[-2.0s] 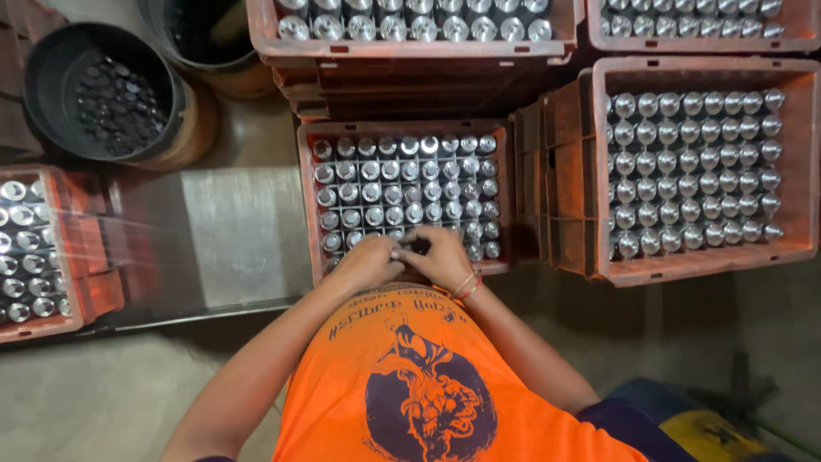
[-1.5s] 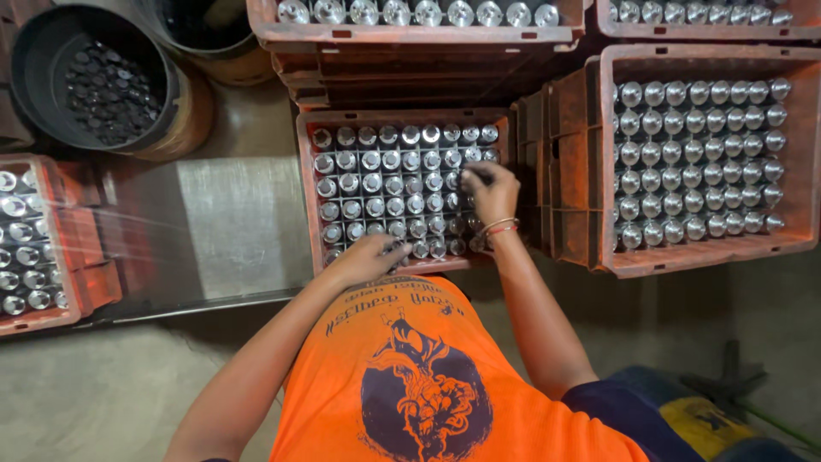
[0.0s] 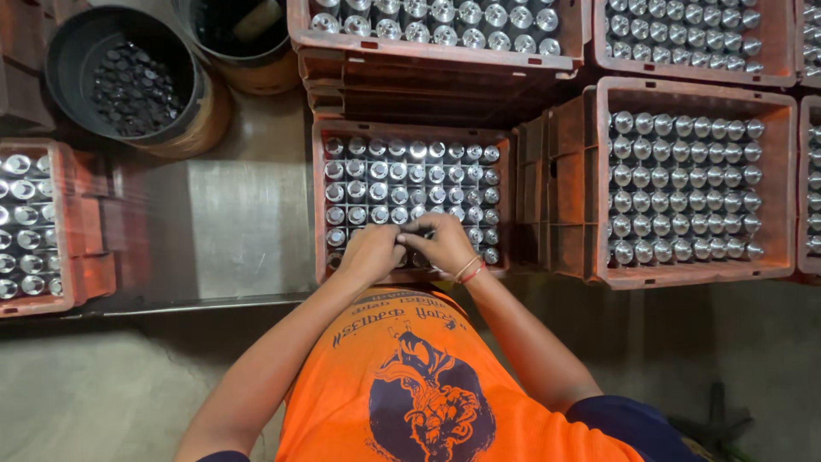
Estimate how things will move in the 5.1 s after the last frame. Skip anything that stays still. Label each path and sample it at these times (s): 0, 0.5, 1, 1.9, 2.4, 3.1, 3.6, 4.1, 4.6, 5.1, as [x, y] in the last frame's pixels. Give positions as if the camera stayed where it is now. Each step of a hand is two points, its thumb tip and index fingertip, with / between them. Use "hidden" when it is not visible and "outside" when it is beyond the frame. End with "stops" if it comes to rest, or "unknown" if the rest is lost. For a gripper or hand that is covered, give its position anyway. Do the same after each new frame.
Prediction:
handful of small dark metal discs: [399, 244] [390, 242] [371, 269] [386, 253] [375, 273] [380, 242] [406, 236] [397, 252] [402, 237] [398, 253]
left hand: [402, 246]/[395, 244] [405, 243]/[391, 245] [379, 263]/[387, 264] [401, 262]/[392, 259] [374, 283]/[387, 278] [388, 241]/[395, 238] [415, 234]/[421, 232] [407, 248]/[412, 245] [418, 240]/[424, 238] [404, 233]/[409, 240]
right hand: [402, 235]/[405, 229] [421, 200]/[425, 202] [471, 156]/[468, 146] [414, 245]/[412, 247] [471, 179]/[465, 173] [432, 202]/[438, 192] [459, 210]/[459, 209] [465, 208]/[466, 197] [433, 235]/[435, 233] [478, 217]/[481, 213]

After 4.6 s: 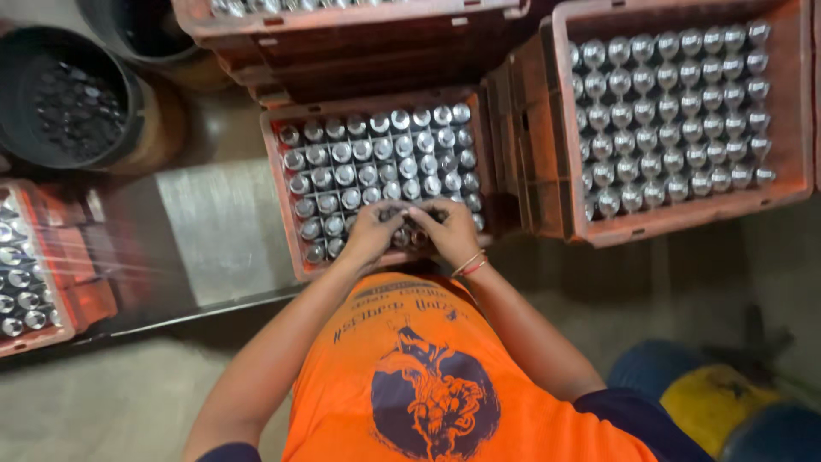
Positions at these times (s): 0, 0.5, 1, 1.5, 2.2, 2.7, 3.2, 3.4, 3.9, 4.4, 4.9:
handful of small dark metal discs: [390, 214] [388, 232] [347, 225] [338, 224] [344, 235] [373, 276] [385, 270] [399, 251] [400, 275] [394, 273] [411, 245]
left hand: [406, 215]/[413, 212] [390, 210]/[397, 216] [352, 199]/[356, 219] [349, 206]/[358, 226] [353, 220]/[358, 242] [378, 260]/[388, 271] [397, 274]/[394, 282] [410, 254]/[405, 262] [409, 278]/[408, 286] [403, 277]/[405, 282] [422, 245]/[419, 253]
right hand: [418, 208]/[421, 205] [465, 182]/[466, 177] [466, 202]/[459, 188] [416, 240]/[410, 231] [407, 239]/[411, 239] [468, 213]/[474, 207] [459, 229]/[456, 212] [439, 230]/[440, 219] [463, 229]/[470, 229] [451, 239]/[459, 231] [419, 259]/[428, 251]

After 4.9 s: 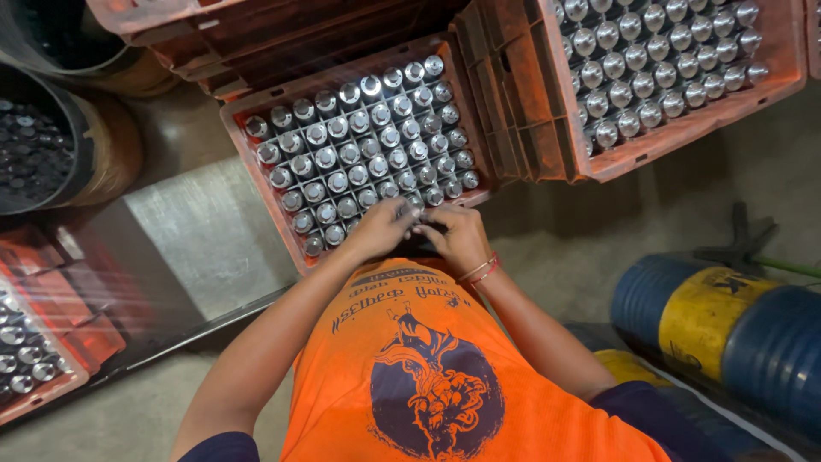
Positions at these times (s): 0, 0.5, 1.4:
handful of small dark metal discs: [405, 214] [403, 208] [412, 195]
left hand: [417, 212]/[415, 220] [417, 201]/[415, 216] [428, 191]/[428, 201]
right hand: [417, 227]/[425, 218] [478, 181]/[476, 179] [428, 206]/[431, 182]

